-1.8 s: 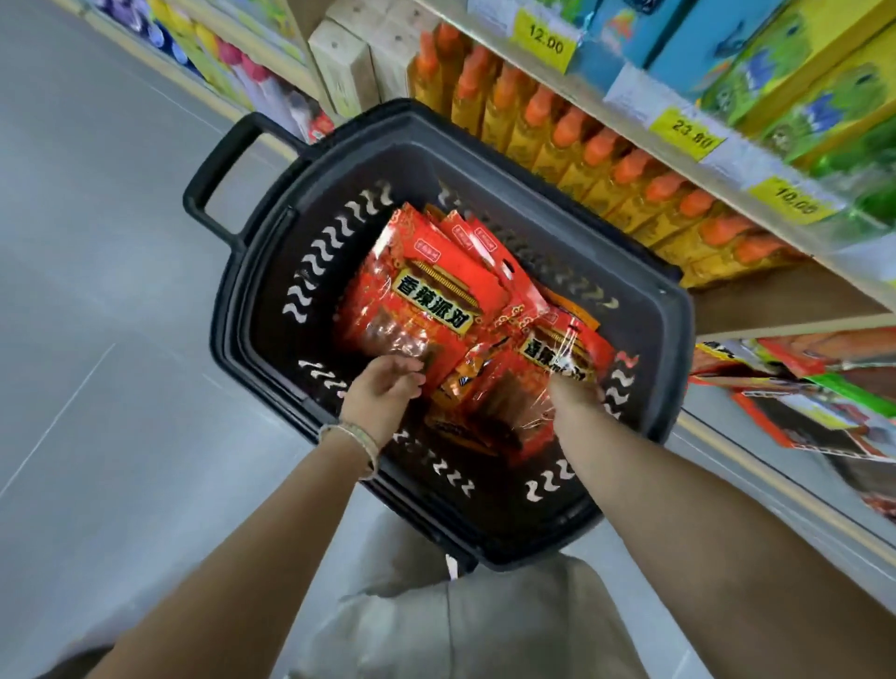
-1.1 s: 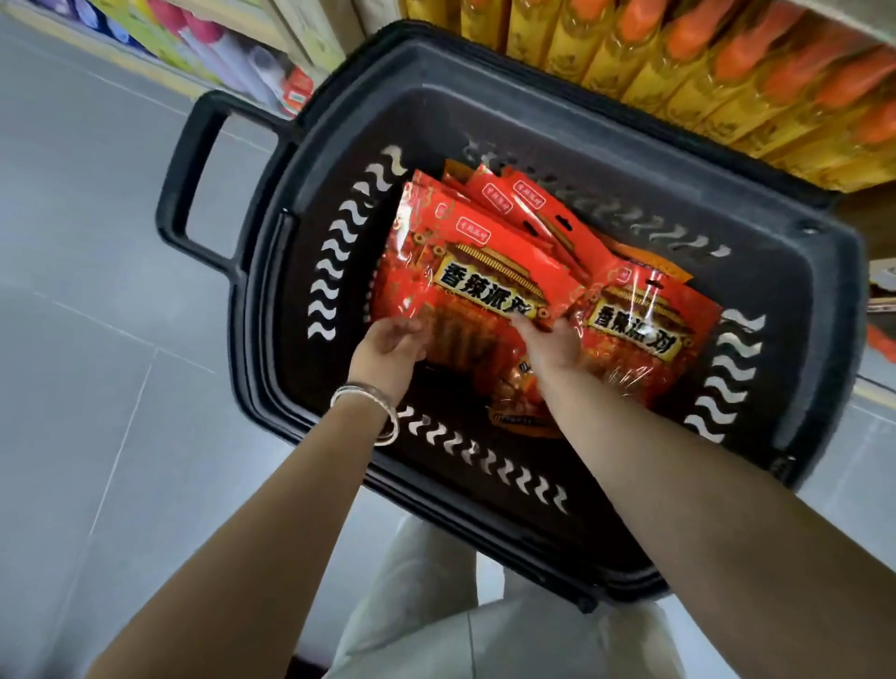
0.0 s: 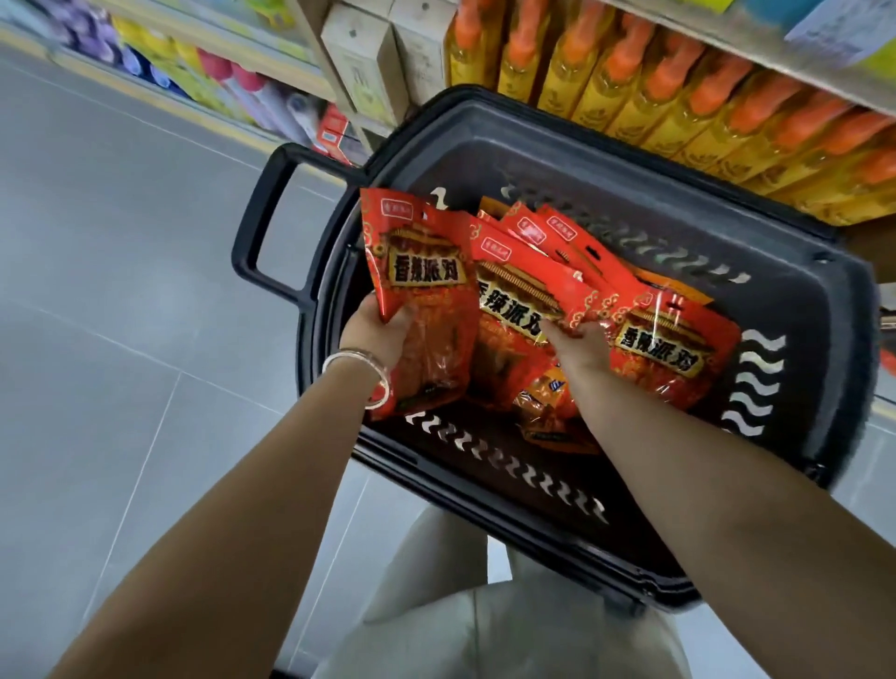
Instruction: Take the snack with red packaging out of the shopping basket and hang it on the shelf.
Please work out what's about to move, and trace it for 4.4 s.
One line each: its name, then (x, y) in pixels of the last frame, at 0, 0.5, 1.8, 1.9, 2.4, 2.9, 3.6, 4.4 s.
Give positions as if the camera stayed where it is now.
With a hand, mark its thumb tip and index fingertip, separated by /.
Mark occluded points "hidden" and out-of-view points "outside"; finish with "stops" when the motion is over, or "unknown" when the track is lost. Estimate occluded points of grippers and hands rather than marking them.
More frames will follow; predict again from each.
red snack packet: (420, 301) (490, 330) hidden hidden hidden hidden hidden hidden
red snack packet: (515, 315) (615, 402) hidden hidden hidden hidden hidden hidden
left hand: (409, 299)/(406, 301) (455, 315)/(439, 339) unknown
right hand: (542, 314)/(552, 332) (636, 421)/(642, 409) unknown

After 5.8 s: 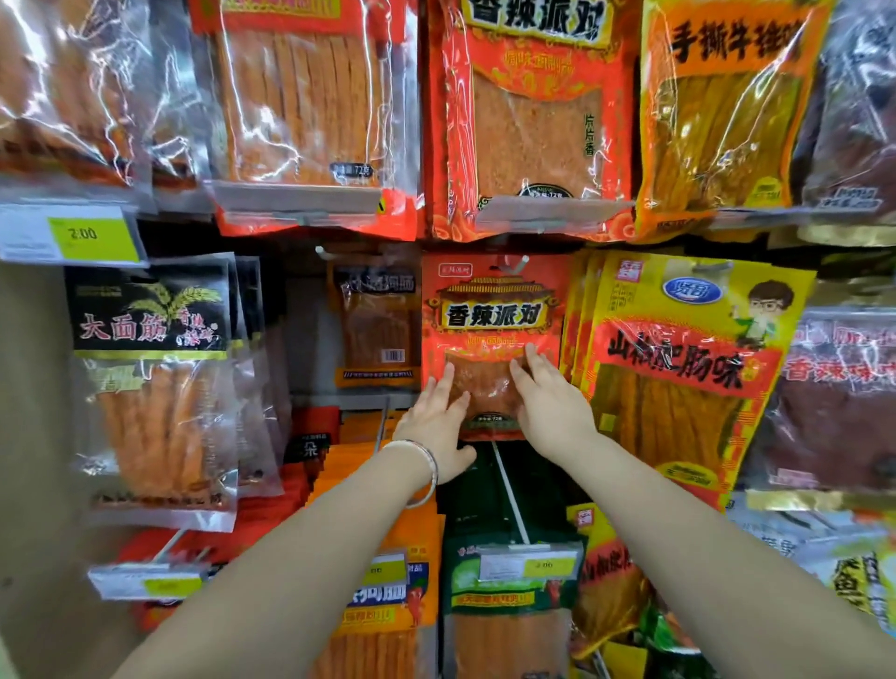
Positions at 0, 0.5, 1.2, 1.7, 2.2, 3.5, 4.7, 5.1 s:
red snack packet: (493, 343) (484, 361) hidden hidden hidden hidden hidden hidden
left hand: (470, 447)/(465, 387) (460, 473)/(470, 457) unknown
right hand: (527, 400)/(514, 352) (522, 457)/(522, 442) unknown

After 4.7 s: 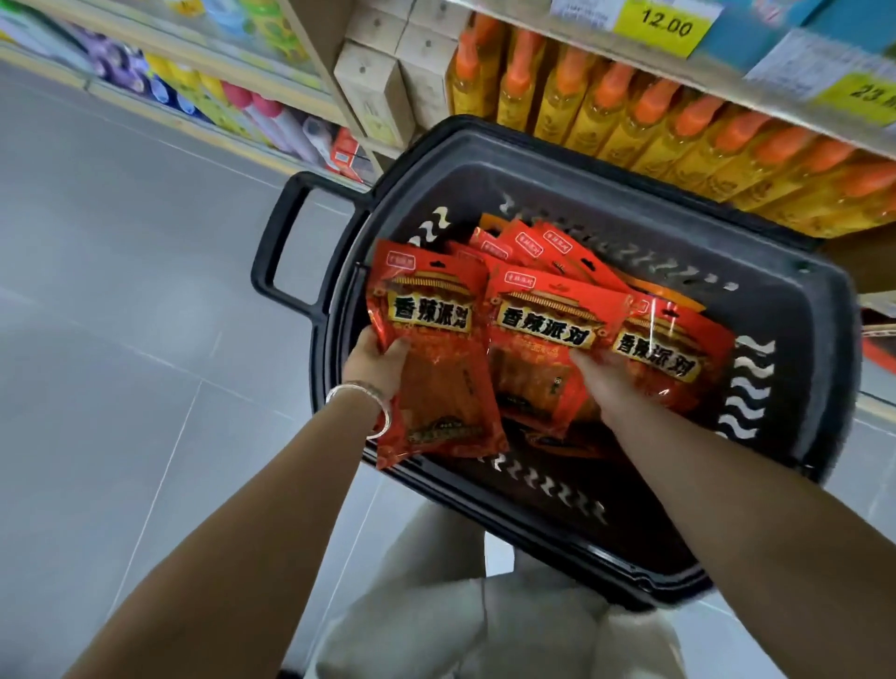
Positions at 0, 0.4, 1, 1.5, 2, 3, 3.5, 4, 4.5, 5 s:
red snack packet: (434, 353) (432, 337) outside hidden hidden hidden hidden hidden hidden hidden
red snack packet: (546, 347) (570, 367) outside hidden hidden hidden hidden hidden hidden hidden
left hand: (403, 332)/(400, 330) (413, 319)/(415, 324) outside/(874, 373) unknown
right hand: (569, 348)/(579, 354) (583, 386)/(593, 398) outside unknown

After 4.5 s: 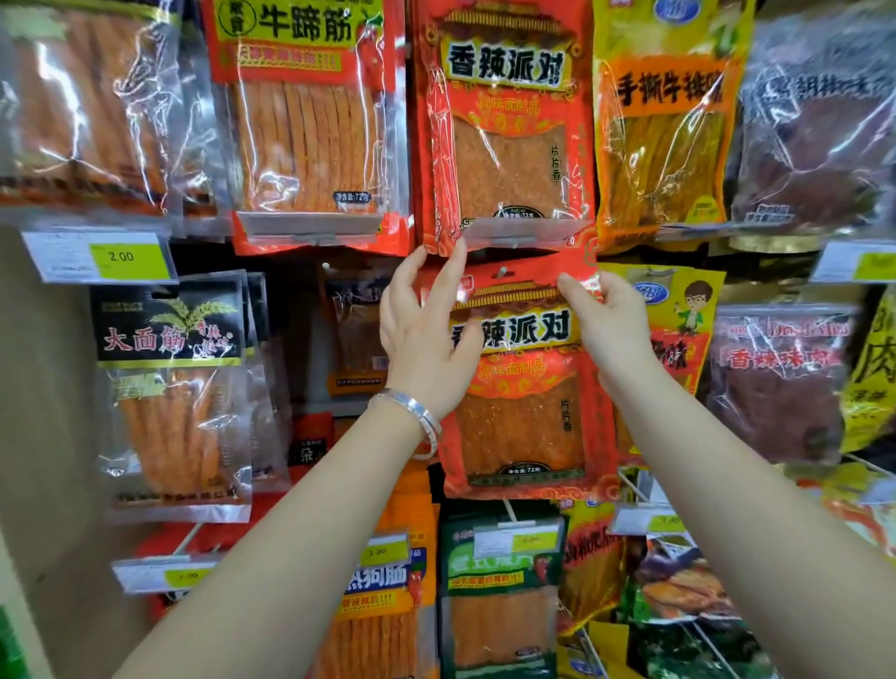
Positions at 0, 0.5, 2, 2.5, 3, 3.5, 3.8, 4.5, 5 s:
red snack packet: (521, 378) (487, 363) hidden hidden hidden hidden hidden hidden hidden
left hand: (469, 320)/(456, 237) (455, 436)/(455, 372) unknown
right hand: (560, 269)/(558, 291) (530, 420)/(528, 368) outside unknown

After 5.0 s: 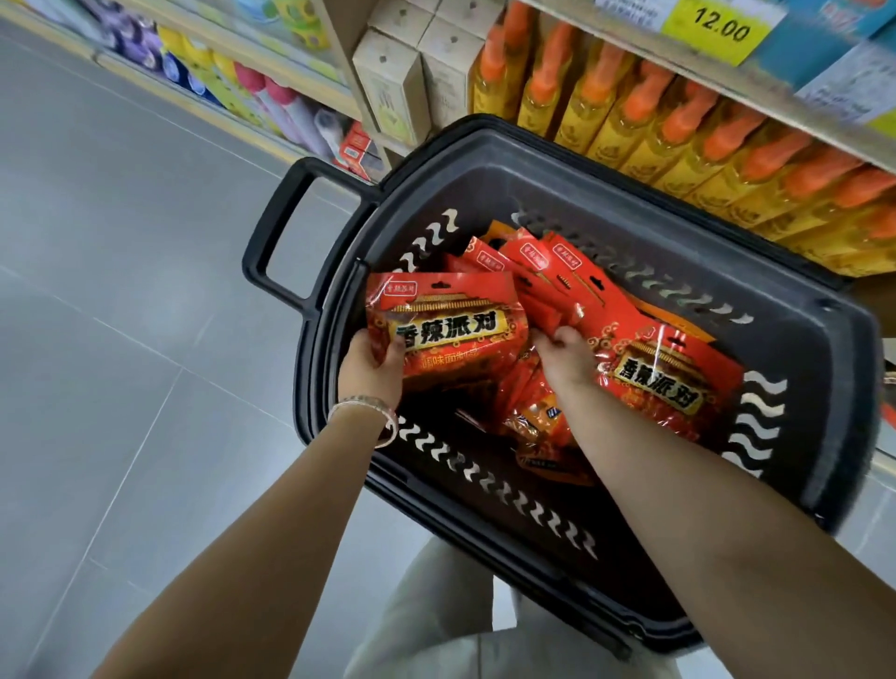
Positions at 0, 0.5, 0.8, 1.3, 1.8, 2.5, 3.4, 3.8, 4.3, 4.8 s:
red snack packet: (445, 336) (501, 366) (704, 417) hidden hidden hidden hidden hidden hidden hidden
red snack packet: (518, 297) (635, 425) outside hidden hidden hidden hidden hidden hidden hidden
left hand: (396, 332)/(393, 346) (462, 364)/(459, 385) (663, 372)/(601, 365) unknown
right hand: (532, 330)/(537, 338) (684, 440)/(666, 449) outside unknown

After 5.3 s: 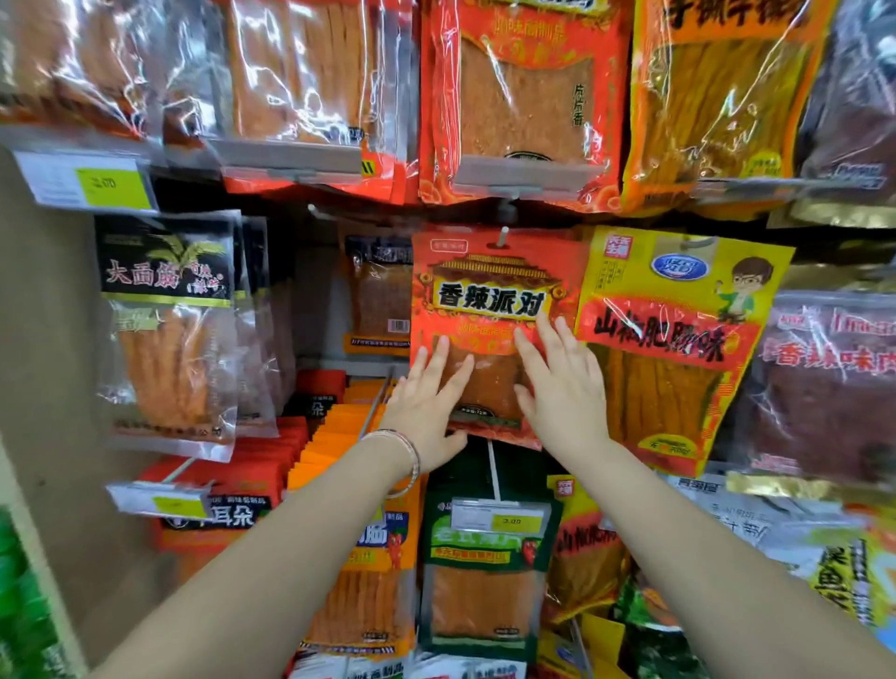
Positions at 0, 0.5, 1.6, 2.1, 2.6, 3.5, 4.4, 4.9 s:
left hand: (464, 431)/(471, 355) (468, 405)/(465, 350) unknown
right hand: (525, 388)/(523, 332) (514, 373)/(515, 329) unknown

